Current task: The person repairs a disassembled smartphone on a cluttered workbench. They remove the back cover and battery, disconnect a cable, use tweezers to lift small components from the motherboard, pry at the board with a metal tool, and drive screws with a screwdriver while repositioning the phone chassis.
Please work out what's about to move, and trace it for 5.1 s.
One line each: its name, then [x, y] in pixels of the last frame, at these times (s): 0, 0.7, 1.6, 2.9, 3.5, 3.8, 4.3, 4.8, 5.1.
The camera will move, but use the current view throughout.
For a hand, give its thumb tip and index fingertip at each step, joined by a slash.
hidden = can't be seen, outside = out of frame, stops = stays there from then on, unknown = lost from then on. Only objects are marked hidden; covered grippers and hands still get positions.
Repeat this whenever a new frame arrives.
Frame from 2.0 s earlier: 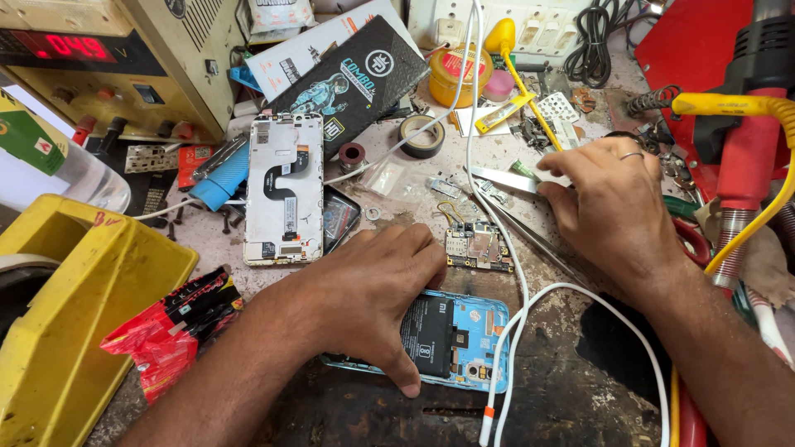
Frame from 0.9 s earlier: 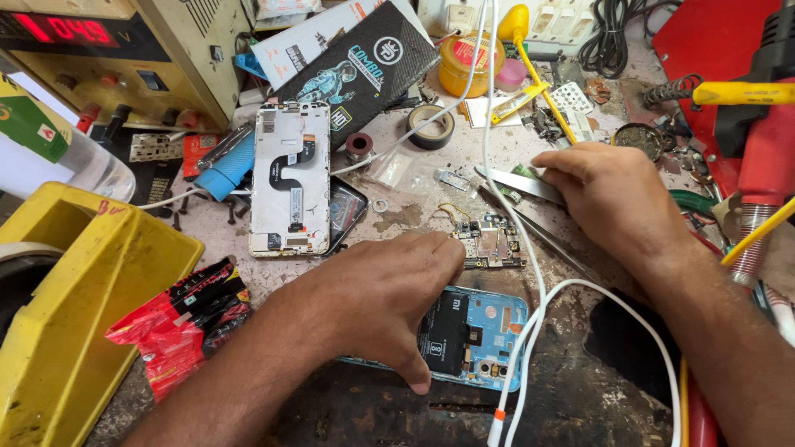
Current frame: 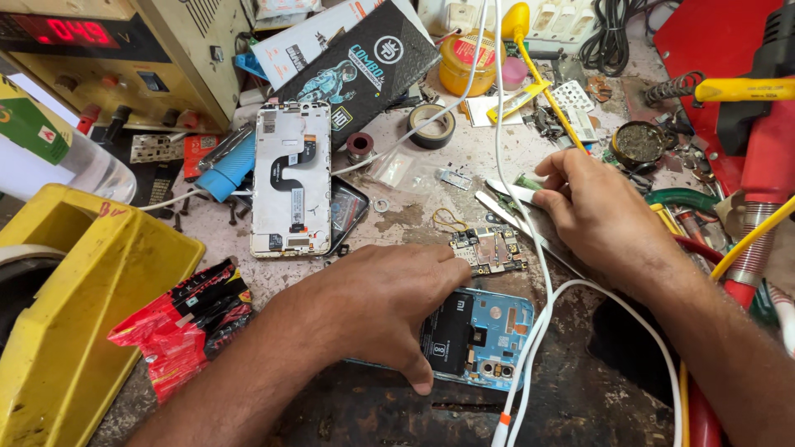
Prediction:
blue smartphone chassis with black battery: [453, 335] [446, 329] [443, 329] [440, 321] [438, 322] [438, 322] [441, 320] [432, 318] [432, 319]
green precision screwdriver: [532, 184] [610, 160] [598, 188] [507, 343] [487, 346] [506, 343] [501, 352] [497, 361] [504, 359]
white cable with orange band: [548, 291] [548, 291] [575, 269] [534, 260] stops
left hand: [419, 389]/[450, 293] [411, 389]/[447, 281] [405, 384]/[460, 266] [413, 376]/[451, 250] [413, 376]/[454, 249] [412, 378]/[451, 253] [415, 377]/[458, 254] [386, 372]/[446, 261] [390, 365]/[444, 270]
right hand: [539, 195]/[548, 181] [608, 152]/[623, 139] [563, 216]/[581, 200] [506, 375]/[510, 341] [496, 352]/[507, 312] [500, 391]/[496, 356] [517, 421]/[489, 419] [528, 392]/[516, 398] [534, 396]/[528, 399]

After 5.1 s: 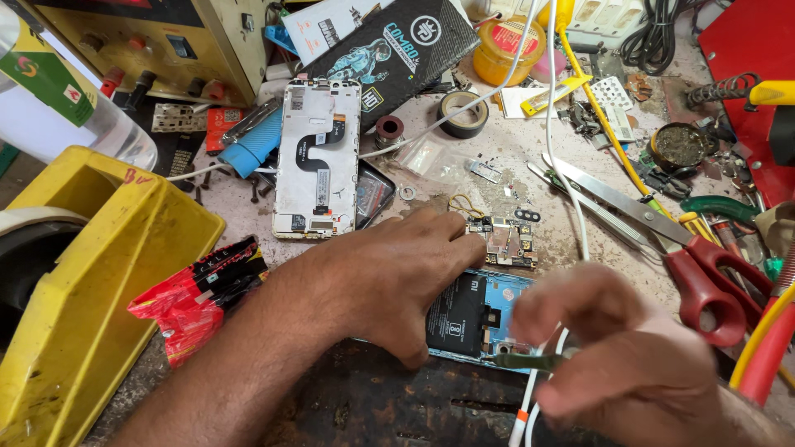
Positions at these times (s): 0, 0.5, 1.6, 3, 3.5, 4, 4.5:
green precision screwdriver: [542, 363] [525, 358] hidden hidden [486, 343] hidden hidden
left hand: [407, 358]/[468, 265] [409, 358]/[471, 259] [411, 358]/[474, 255] [410, 356]/[488, 238] [413, 351]/[478, 251] [408, 365]/[466, 257] [405, 356]/[448, 264]
right hand: [564, 403]/[561, 405] [545, 399]/[538, 372] [515, 346]/[519, 324] [544, 378]/[538, 365] [551, 350]/[534, 338] [517, 359]/[510, 344] [658, 247]/[618, 239]

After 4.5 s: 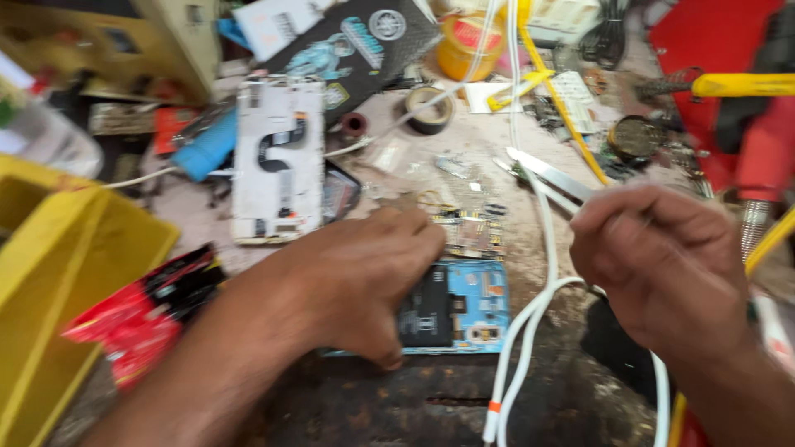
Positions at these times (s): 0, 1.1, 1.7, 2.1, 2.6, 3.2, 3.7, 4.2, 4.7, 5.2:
green precision screwdriver: hidden hidden [687, 395] [645, 323] [497, 193] [526, 331] [519, 363] [512, 349] [561, 301] [511, 327]
left hand: [379, 356]/[420, 260] [374, 353]/[414, 248] [379, 361]/[420, 247] [387, 361]/[428, 251] [383, 359]/[426, 244] [385, 357]/[432, 247] stops
right hand: [618, 234]/[580, 228] [637, 379]/[626, 358] [645, 394]/[626, 371] [589, 336]/[590, 316] [474, 198]/[467, 188] [493, 332]/[484, 318] [483, 369]/[480, 353] [478, 363]/[484, 347] [559, 309]/[571, 255] [525, 330]/[547, 308]

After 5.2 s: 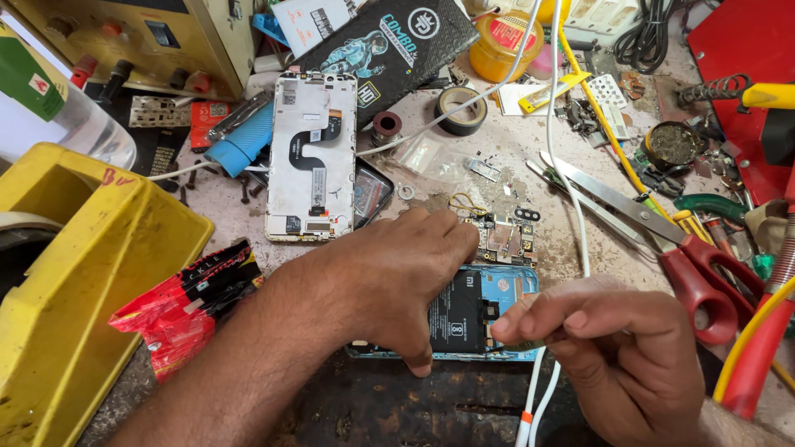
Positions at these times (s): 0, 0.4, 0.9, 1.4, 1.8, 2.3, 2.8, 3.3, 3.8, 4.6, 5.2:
green precision screwdriver: [547, 338] [548, 347] [567, 336] [623, 281] [636, 267] [642, 242] [632, 249] [561, 289] [549, 287] [529, 280] [575, 281]
left hand: [412, 371]/[462, 247] [412, 374]/[459, 249] [411, 372]/[461, 250] [472, 302]/[487, 243] [529, 322]/[523, 296] [483, 203]/[490, 199] [464, 217]/[471, 200] [447, 342]/[456, 264] stops
right hand: [561, 342]/[587, 320] [556, 347]/[580, 332] [584, 337]/[609, 314] [644, 269]/[687, 243] [658, 249]/[702, 227] [671, 209]/[713, 198] [644, 214]/[672, 200] [544, 296]/[583, 222] [533, 291]/[559, 221] [517, 278]/[523, 208] [534, 274]/[520, 236]

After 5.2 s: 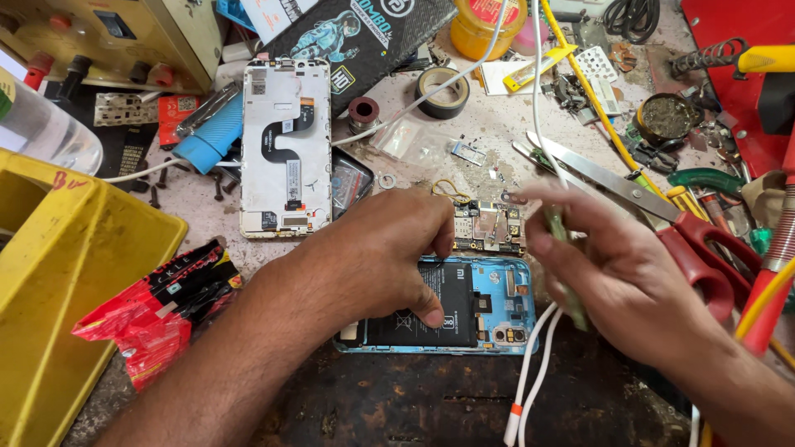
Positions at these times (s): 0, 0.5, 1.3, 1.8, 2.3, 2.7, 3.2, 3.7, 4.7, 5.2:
green precision screwdriver: [565, 263] [524, 305] [532, 290] [535, 303] [538, 291] [549, 286] [600, 270] [522, 304] [501, 299] [503, 293]
right hand: [523, 258]/[508, 219] [513, 368]/[511, 348] [523, 363]/[520, 340] [524, 367]/[524, 352] [520, 368]/[524, 344] [535, 347]/[537, 329] [560, 309]/[555, 289] [517, 364]/[506, 344] [509, 367]/[502, 337] [510, 365]/[505, 335]

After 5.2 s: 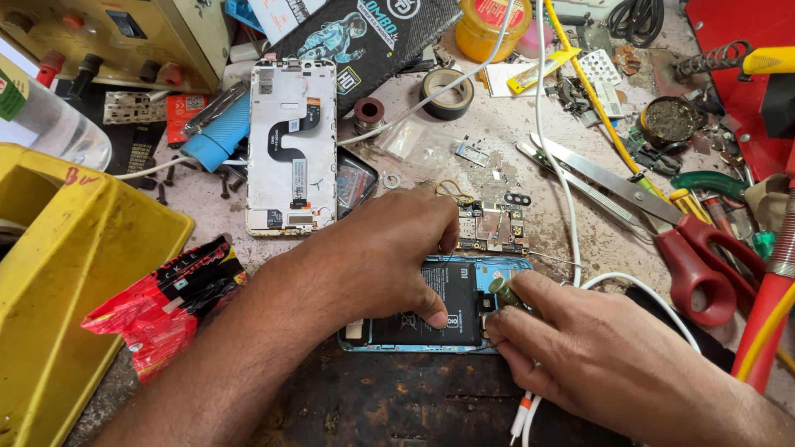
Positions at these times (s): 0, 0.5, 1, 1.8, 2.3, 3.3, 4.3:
blue smartphone chassis with black battery: [437, 304] [438, 304] [438, 304] [443, 306] [461, 306] [472, 302] [481, 303]
green precision screwdriver: [506, 293] [513, 301] [508, 295] [511, 289] [514, 295] [521, 296] [574, 261]
left hand: [437, 331]/[442, 251] [437, 331]/[442, 250] [437, 331]/[443, 250] [432, 351]/[442, 231] [425, 320]/[458, 258] [453, 329]/[462, 264] [448, 322]/[462, 285]
right hand: [511, 365]/[507, 335] [509, 364]/[504, 346] [506, 359]/[500, 338] [507, 359]/[503, 334] [508, 363]/[504, 337] [511, 360]/[509, 337] [552, 293]/[622, 164]

